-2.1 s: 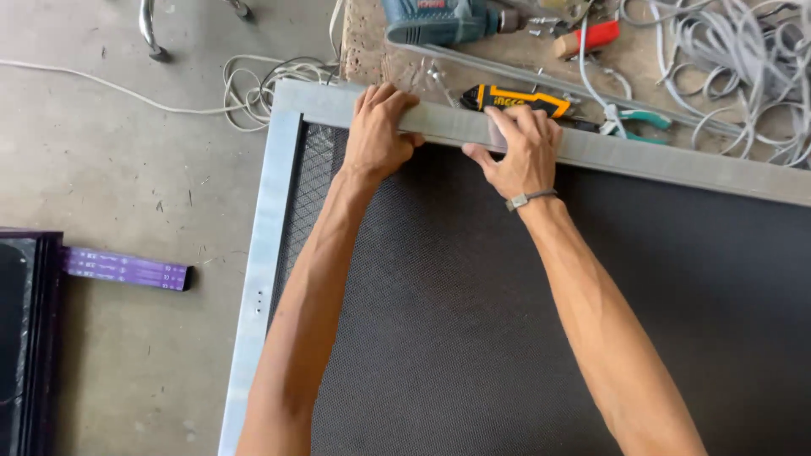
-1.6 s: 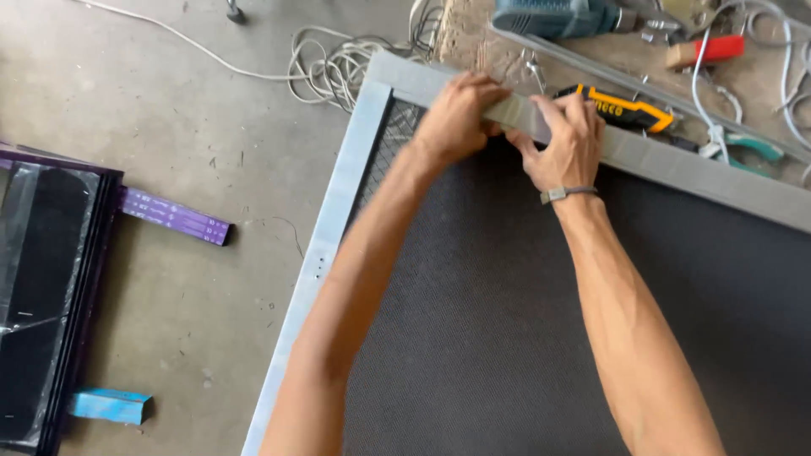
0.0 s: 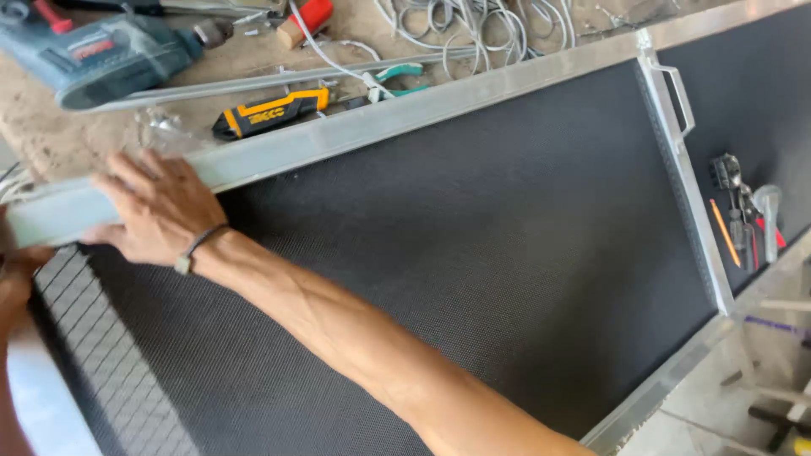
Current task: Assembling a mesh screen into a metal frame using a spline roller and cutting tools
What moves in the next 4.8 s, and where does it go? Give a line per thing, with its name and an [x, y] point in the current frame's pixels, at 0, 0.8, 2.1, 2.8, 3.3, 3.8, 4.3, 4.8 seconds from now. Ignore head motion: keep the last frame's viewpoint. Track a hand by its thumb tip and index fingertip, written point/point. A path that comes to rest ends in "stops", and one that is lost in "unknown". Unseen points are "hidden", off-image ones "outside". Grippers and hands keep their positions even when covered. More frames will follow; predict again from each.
left hand: [44, 245]/[14, 210] [44, 244]/outside [78, 233]/outside [133, 219]/[126, 210] [303, 197]/[256, 172] [302, 198]/[255, 175] [197, 222]/[141, 208] [173, 227]/[108, 214]
right hand: [89, 234]/[108, 179] [43, 239]/[59, 190] [86, 224]/[43, 181] [464, 193]/[482, 156] [428, 157]/[441, 114] [433, 157]/[448, 116] [440, 156]/[453, 118] [439, 163]/[452, 121]

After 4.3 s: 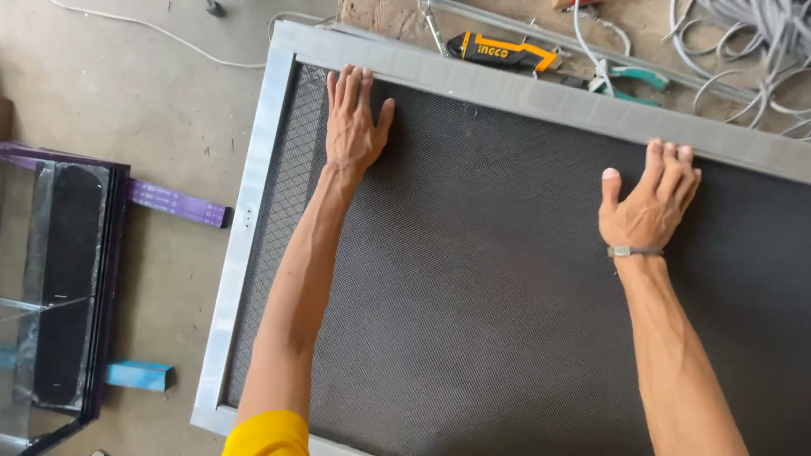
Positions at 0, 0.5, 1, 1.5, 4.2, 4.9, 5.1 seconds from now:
left hand: [391, 101]/[368, 71] [376, 95]/[349, 62] [340, 85]/[321, 61] [363, 97]/[344, 70] [321, 56]/[298, 55] [318, 57]/[305, 65] [321, 60]/[309, 69]
right hand: [612, 168]/[655, 142] [604, 172]/[651, 143] [601, 170]/[647, 142] [610, 172]/[657, 143] [317, 63]/[334, 22] [323, 66]/[334, 26] [323, 67]/[338, 28]

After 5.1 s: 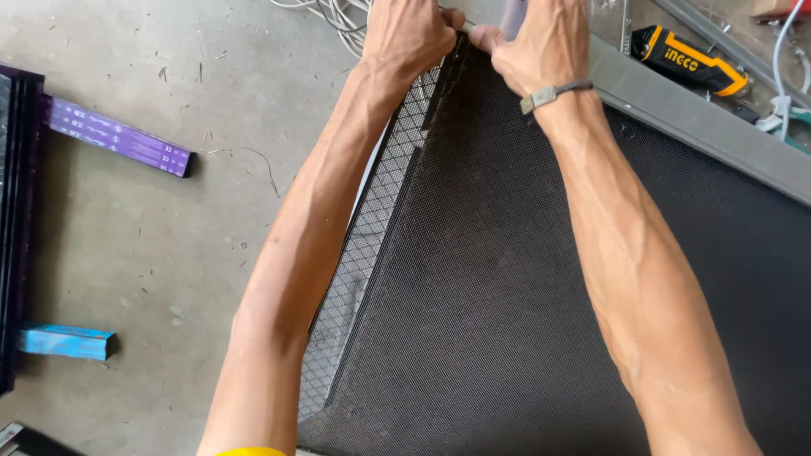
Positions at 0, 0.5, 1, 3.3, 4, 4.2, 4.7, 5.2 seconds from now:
gray spline roller: hidden hidden hidden hidden outside [305, 415] [315, 306] [381, 310]
left hand: [449, 17]/[431, 26] [451, 16]/[435, 28] [465, 25]/outside outside outside [58, 455]/[66, 437] [4, 199]/[22, 189] outside
right hand: [470, 35]/outside [475, 32]/outside [479, 73]/[533, 11] unknown

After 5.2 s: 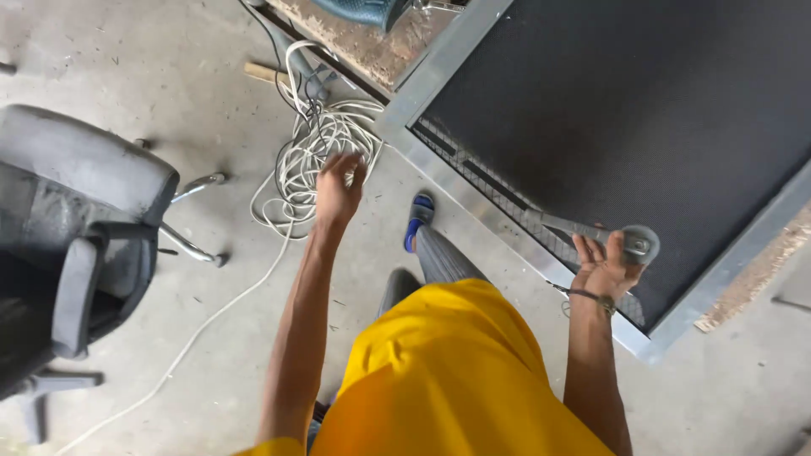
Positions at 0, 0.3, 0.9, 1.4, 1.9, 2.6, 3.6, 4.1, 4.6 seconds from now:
gray spline roller: [598, 236] [551, 190] [511, 124] [491, 154] [473, 161] [483, 177] [466, 170] [468, 165] [467, 160]
left hand: [368, 169]/[365, 161] [451, 75]/[445, 33] [486, 46]/outside [482, 45]/outside [476, 49]/[481, 4] [460, 65]/[466, 21] [460, 68]/[469, 27] [460, 67]/[469, 23] [454, 83]/[461, 21]
right hand: [616, 231]/[638, 246] [576, 188]/[590, 194] [535, 123]/[548, 146] [512, 151]/[526, 171] [490, 156]/[503, 176] [499, 177]/[513, 196] [488, 165]/[503, 188] [494, 164]/[507, 188] [487, 154]/[503, 176]

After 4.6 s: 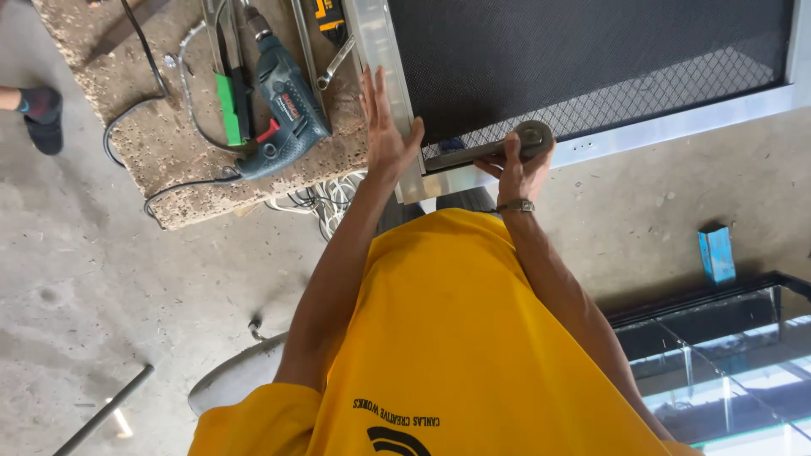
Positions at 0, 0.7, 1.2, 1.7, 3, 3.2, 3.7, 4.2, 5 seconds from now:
gray spline roller: [494, 149] [504, 141] [503, 127] [386, 118] [319, 68] stops
thin aluminum strip: [307, 51] [307, 51] outside [228, 17] [604, 162] [615, 144] [617, 125] [642, 121] [658, 124]
left hand: [420, 112]/[375, 67] [416, 123]/[382, 71] [318, 22]/[320, 28] [253, 69]/[271, 78] [439, 161]/[457, 140] [488, 172]/[507, 147] [490, 158]/[503, 150] [553, 148]/[554, 139] [543, 151]/[557, 149]
right hand: [510, 134]/[534, 127] [529, 119]/[546, 111] [503, 105]/[498, 111] [385, 130]/[378, 80] [625, 158]/[621, 153] [659, 141]/[645, 136] [631, 124]/[622, 119] [636, 119]/[627, 119] [772, 75]/[798, 52]

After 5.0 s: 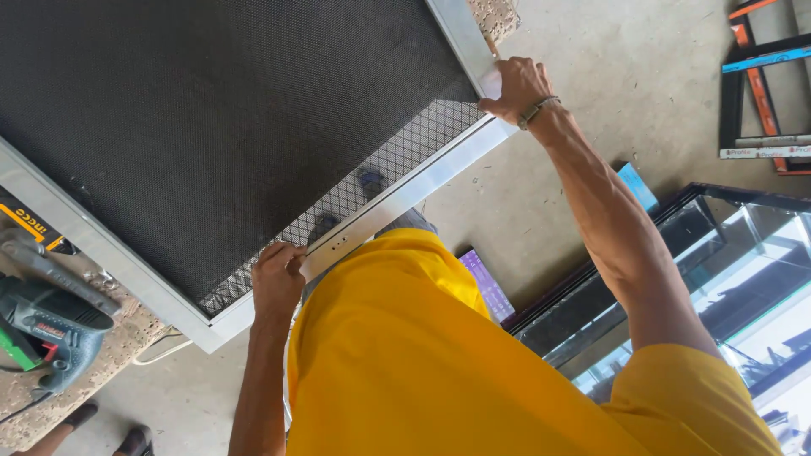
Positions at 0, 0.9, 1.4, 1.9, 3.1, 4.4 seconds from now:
gray spline roller: [57, 272] [57, 272] [57, 272] [57, 272] [69, 260] [454, 14]
thin aluminum strip: [367, 208] [369, 211] [363, 212] [360, 216] [366, 214] [342, 207]
left hand: [298, 257]/[307, 253] [308, 256]/[309, 256] [414, 205]/[414, 167] [412, 209]/[417, 169] [83, 261]/[74, 262] [466, 39]/[463, 50]
right hand: [478, 104]/[493, 74] [476, 116]/[498, 131] [473, 116]/[498, 130] [474, 121]/[497, 134] [492, 106]/[517, 115] [462, 55]/[447, 18]

